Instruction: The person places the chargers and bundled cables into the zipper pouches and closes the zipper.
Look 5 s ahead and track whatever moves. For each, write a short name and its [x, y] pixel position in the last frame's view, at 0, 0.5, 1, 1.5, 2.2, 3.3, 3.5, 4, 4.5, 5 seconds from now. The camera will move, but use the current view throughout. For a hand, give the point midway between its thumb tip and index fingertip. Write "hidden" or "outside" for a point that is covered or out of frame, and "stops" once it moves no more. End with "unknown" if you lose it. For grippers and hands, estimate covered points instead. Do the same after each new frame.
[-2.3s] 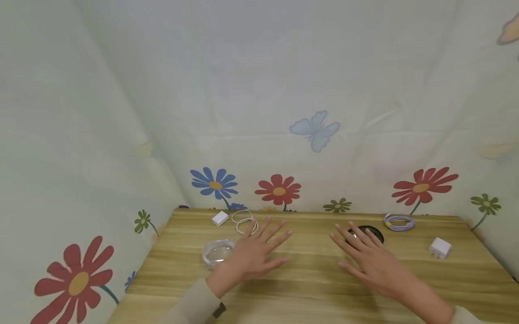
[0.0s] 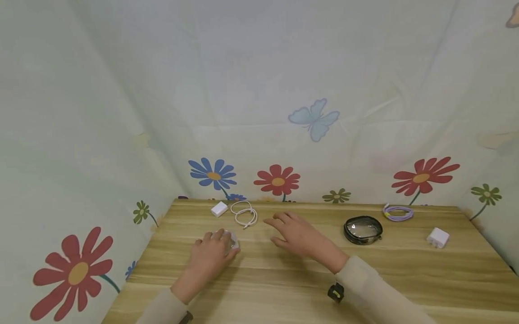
clear zipper pouch with white trim: [226, 241] [227, 242] [225, 234] [227, 235] [227, 231] [226, 229] [225, 229] [228, 230] stops
coiled white cable: [244, 214] [244, 214] [244, 214] [244, 214] [244, 213] [246, 221] [246, 221] [246, 222] [250, 223] [252, 223]
left hand: [230, 238] [229, 242] [226, 240] [229, 231] [226, 229] [226, 229] [226, 229] stops
right hand: [263, 228] [260, 226] [258, 224] [254, 221] [249, 215] [242, 217] [241, 218] [245, 222] stops

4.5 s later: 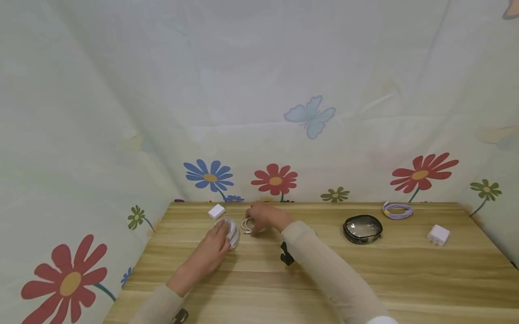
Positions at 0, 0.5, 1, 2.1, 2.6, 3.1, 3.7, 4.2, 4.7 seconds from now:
coiled white cable: [248, 225] [249, 225] [248, 223] [241, 231] [240, 232] [242, 231] [236, 226] [232, 232] [231, 239]
left hand: [224, 228] [225, 227] [224, 228] [217, 225] [221, 225] [215, 220] stops
right hand: [246, 226] [246, 225] [245, 224] [239, 232] [240, 233] [240, 231] [233, 226] [231, 231] [228, 236]

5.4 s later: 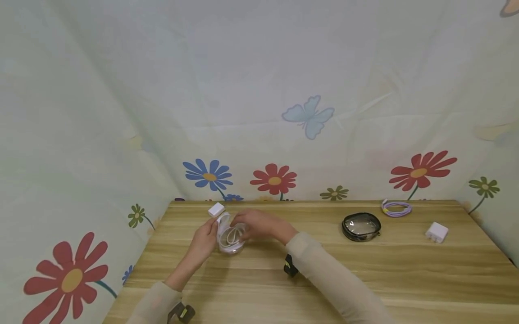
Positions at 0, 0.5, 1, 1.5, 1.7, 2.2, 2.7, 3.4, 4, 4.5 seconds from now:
clear zipper pouch with white trim: [230, 237] [225, 235] [221, 236] stops
coiled white cable: [234, 236] [227, 231] [222, 235] stops
white charger plug: [217, 210] [217, 210] [217, 210] [217, 210] [217, 210] [217, 210] [217, 210] [217, 210] [211, 210] [229, 212]
right hand: [231, 232] [230, 228] [224, 230] [222, 227] [222, 230] [224, 235] [226, 234] [226, 217] [215, 214] [226, 208]

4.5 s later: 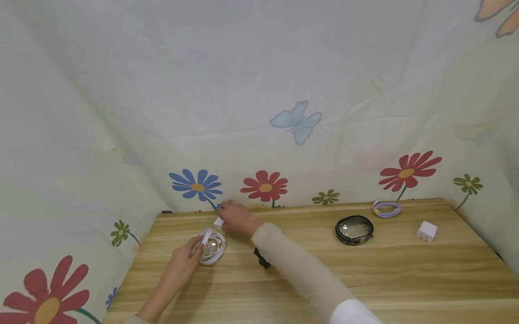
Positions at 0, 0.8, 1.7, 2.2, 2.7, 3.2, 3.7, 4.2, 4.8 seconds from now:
white charger plug: [220, 221] [232, 227] [233, 237] [224, 236] [214, 243] [210, 246] [210, 246] [213, 244] hidden
left hand: [200, 236] [201, 235] [202, 235] [201, 235] [199, 233] [198, 233] [202, 233] [210, 239] [213, 247]
right hand: [216, 218] [226, 226] [227, 236] [218, 235] [211, 241] [211, 240] [211, 241] [226, 230] [232, 231]

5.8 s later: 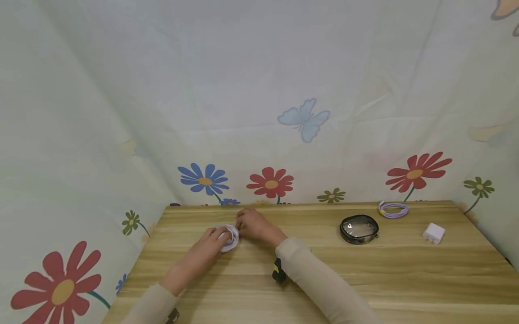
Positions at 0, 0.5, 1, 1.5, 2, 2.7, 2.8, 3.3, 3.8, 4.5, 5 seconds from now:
clear zipper pouch with white trim: [226, 238] [226, 238] [225, 239] [226, 237] [225, 236] [227, 235] [232, 237] [234, 240] [234, 240] [238, 237] [240, 236]
left hand: [224, 241] [223, 241] [223, 241] [223, 239] [224, 238] [228, 235] [230, 237] [229, 244] [226, 238] [237, 236] [239, 237]
right hand: [233, 230] [233, 230] [236, 226] [236, 226] [238, 228] [241, 229] [243, 226] [244, 223] [245, 225] [250, 231] [250, 236]

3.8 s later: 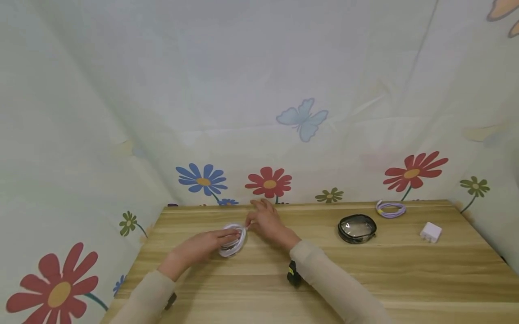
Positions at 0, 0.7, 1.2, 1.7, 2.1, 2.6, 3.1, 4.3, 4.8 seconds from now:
clear zipper pouch with white trim: [232, 240] [237, 237] [239, 237] [244, 239] [243, 238] [241, 236] stops
left hand: [224, 239] [236, 237] [238, 237] [240, 241] [242, 242] [239, 239] [238, 234] stops
right hand: [243, 225] [248, 232] [249, 236] [252, 228] [254, 229] [251, 238] [246, 235] [245, 240] [255, 231]

